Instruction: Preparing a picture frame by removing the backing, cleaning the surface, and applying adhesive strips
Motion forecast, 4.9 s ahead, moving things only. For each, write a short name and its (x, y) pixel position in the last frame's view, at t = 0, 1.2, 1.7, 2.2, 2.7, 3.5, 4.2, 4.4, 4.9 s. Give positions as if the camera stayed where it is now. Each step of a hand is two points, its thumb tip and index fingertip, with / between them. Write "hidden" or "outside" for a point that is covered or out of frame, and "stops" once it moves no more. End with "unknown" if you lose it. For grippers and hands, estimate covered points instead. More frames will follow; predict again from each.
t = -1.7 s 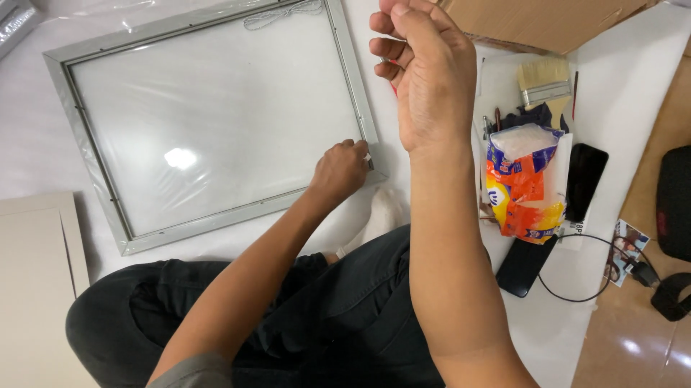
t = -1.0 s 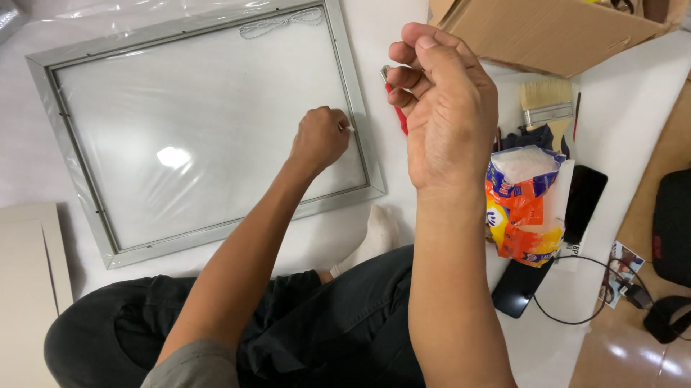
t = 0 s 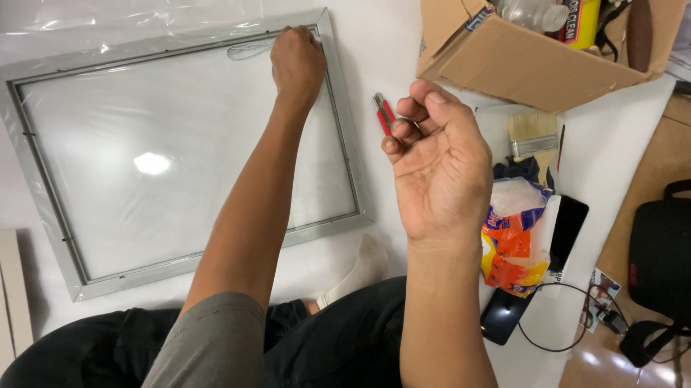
small folded white tissue: (317, 40) (63, 71) hidden hidden hidden hidden hidden hidden hidden
left hand: (307, 43)/(310, 50) (59, 78)/(57, 79) (232, 69)/(238, 73) (222, 81)/(223, 79) (134, 122)/(134, 126) (173, 132)/(167, 130) (318, 136)/(319, 138) (332, 133)/(331, 132) (88, 179)/(85, 179)
right hand: (440, 105)/(422, 90) (361, 131)/(346, 123) (385, 114)/(370, 104) (360, 133)/(345, 127) (338, 134)/(332, 128) (371, 118)/(364, 111) (378, 112)/(370, 105) (375, 110)/(367, 106) (366, 116)/(359, 110)

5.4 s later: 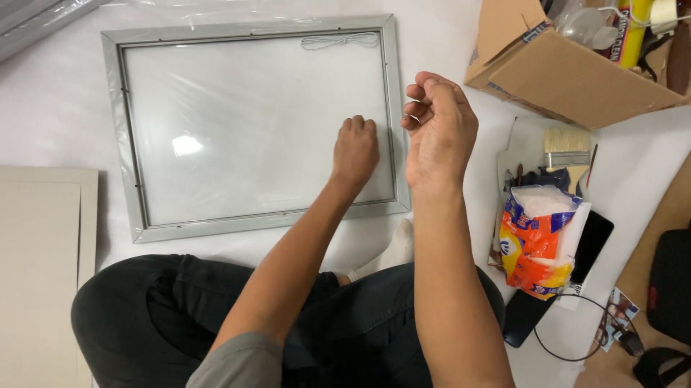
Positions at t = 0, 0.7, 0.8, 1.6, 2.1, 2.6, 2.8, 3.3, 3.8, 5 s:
small folded white tissue: hidden hidden hidden (290, 133) (299, 136) (299, 145) (299, 142) (295, 144) (295, 138) (367, 134)
left hand: (364, 136)/(366, 134) (182, 142)/(185, 145) (238, 142)/(240, 142) (277, 123)/(287, 124) (298, 133)/(299, 124) (296, 134)/(298, 134) (293, 136)/(296, 130) (295, 139)/(296, 127) (289, 128)/(290, 131) (136, 172)/(108, 131)
right hand: (429, 83)/(422, 78) (438, 82)/(426, 75) (442, 80)/(429, 73) (306, 129)/(305, 123) (299, 139)/(306, 136) (304, 135)/(308, 130) (303, 133)/(306, 124) (303, 132)/(301, 126) (294, 134)/(303, 120) (369, 146)/(368, 142)

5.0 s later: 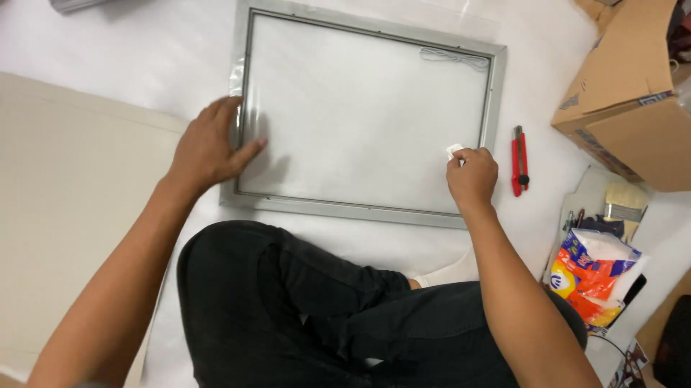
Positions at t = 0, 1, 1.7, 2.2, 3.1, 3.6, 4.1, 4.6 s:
small folded white tissue: (455, 153) (282, 103) (254, 165) (250, 176) (366, 180) (382, 194) (408, 176) (306, 169)
left hand: (261, 143)/(243, 97) (269, 205)/(234, 137) (267, 204)/(234, 136) (269, 204)/(235, 135) (270, 206)/(235, 138) (272, 205)/(240, 138) (269, 207)/(234, 141) (271, 207)/(241, 139)
right hand: (454, 164)/(453, 160) (282, 120)/(280, 120) (265, 165)/(263, 165) (261, 178)/(256, 180) (373, 189)/(371, 185) (390, 199)/(389, 197) (412, 181)/(415, 181) (316, 168)/(315, 166)

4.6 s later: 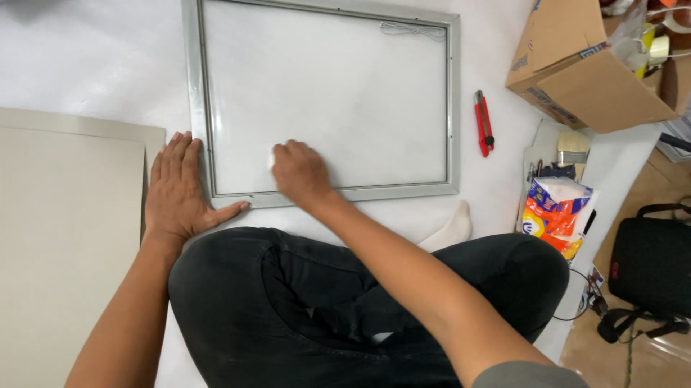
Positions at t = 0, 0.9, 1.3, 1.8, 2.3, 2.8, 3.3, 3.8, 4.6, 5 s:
small folded white tissue: (271, 161) (390, 139) (434, 132) (262, 128) (404, 128) (441, 135) (438, 124) (432, 121) (434, 126) (430, 121)
left hand: (247, 207)/(196, 139) (238, 210)/(178, 139) (135, 124)/(126, 126) (149, 46)/(141, 46) (400, 133)/(397, 125) (424, 130)/(419, 131) (431, 127)/(424, 130) (414, 121)/(421, 127) (421, 125)/(421, 118) (431, 119)/(427, 132)
right hand: (282, 158)/(280, 157) (237, 146)/(236, 143) (435, 136)/(439, 137) (269, 135)/(267, 132) (413, 128)/(415, 118) (461, 114)/(458, 103) (442, 119)/(440, 112) (440, 122)/(433, 108) (439, 126)/(438, 116) (440, 124)/(435, 114)

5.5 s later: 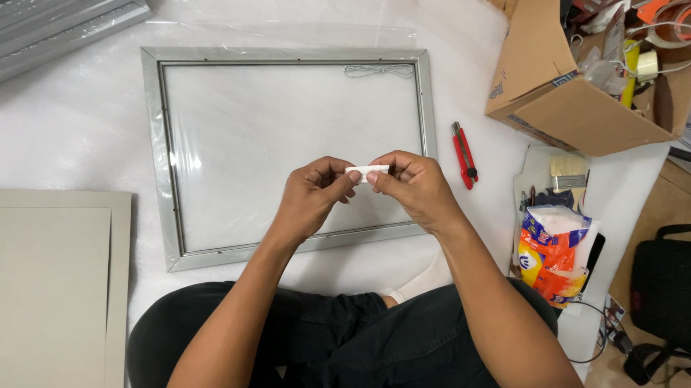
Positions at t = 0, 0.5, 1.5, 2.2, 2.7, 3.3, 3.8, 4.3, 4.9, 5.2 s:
small folded white tissue: (366, 172) (381, 151) (389, 105) (386, 89) (399, 76) (392, 74) (371, 75) (314, 71) (275, 69) (236, 68)
left hand: (358, 176)/(357, 176) (264, 150)/(254, 162) (162, 161)/(122, 162) (156, 159)/(98, 151) (146, 155)/(105, 160) (162, 155)/(142, 158) (164, 153)/(147, 157) (161, 158)/(151, 153) (161, 166)/(154, 153) (162, 169)/(157, 152)
right hand: (369, 176)/(369, 169) (381, 157)/(388, 154) (388, 108)/(396, 101) (395, 100)/(390, 94) (412, 82)/(402, 77) (400, 76)/(393, 75) (379, 78)/(375, 79) (322, 74)/(321, 81) (285, 75)/(283, 78) (246, 74)/(244, 79)

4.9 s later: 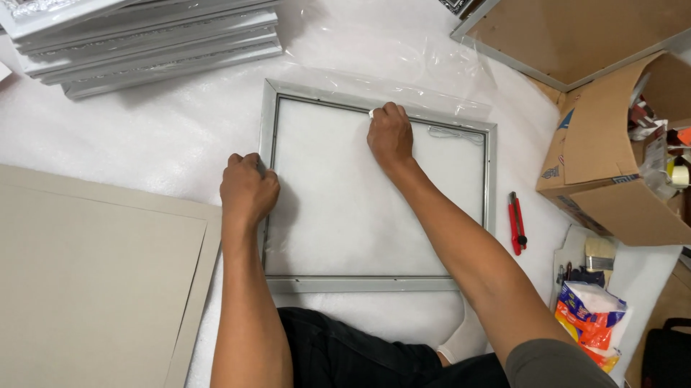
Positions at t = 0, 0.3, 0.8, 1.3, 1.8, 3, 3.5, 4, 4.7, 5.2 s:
small folded white tissue: (371, 113) (340, 106) (322, 110) (301, 115) (253, 150) (271, 93) (277, 133) (269, 170) (256, 229) (273, 225)
left hand: (269, 178)/(257, 164) (269, 180)/(258, 164) (268, 180)/(256, 166) (266, 173)/(250, 160) (214, 125)/(215, 118) (256, 174)/(252, 158) (254, 177)/(246, 149) (242, 176)/(231, 129) (241, 167)/(230, 133) (240, 163)/(233, 137)
right hand: (378, 119)/(376, 122) (347, 113)/(344, 116) (306, 118)/(298, 107) (298, 122)/(284, 104) (262, 146)/(226, 121) (273, 100)/(271, 94) (282, 136)/(278, 132) (275, 185)/(263, 186) (267, 231)/(257, 232) (274, 229)/(269, 223)

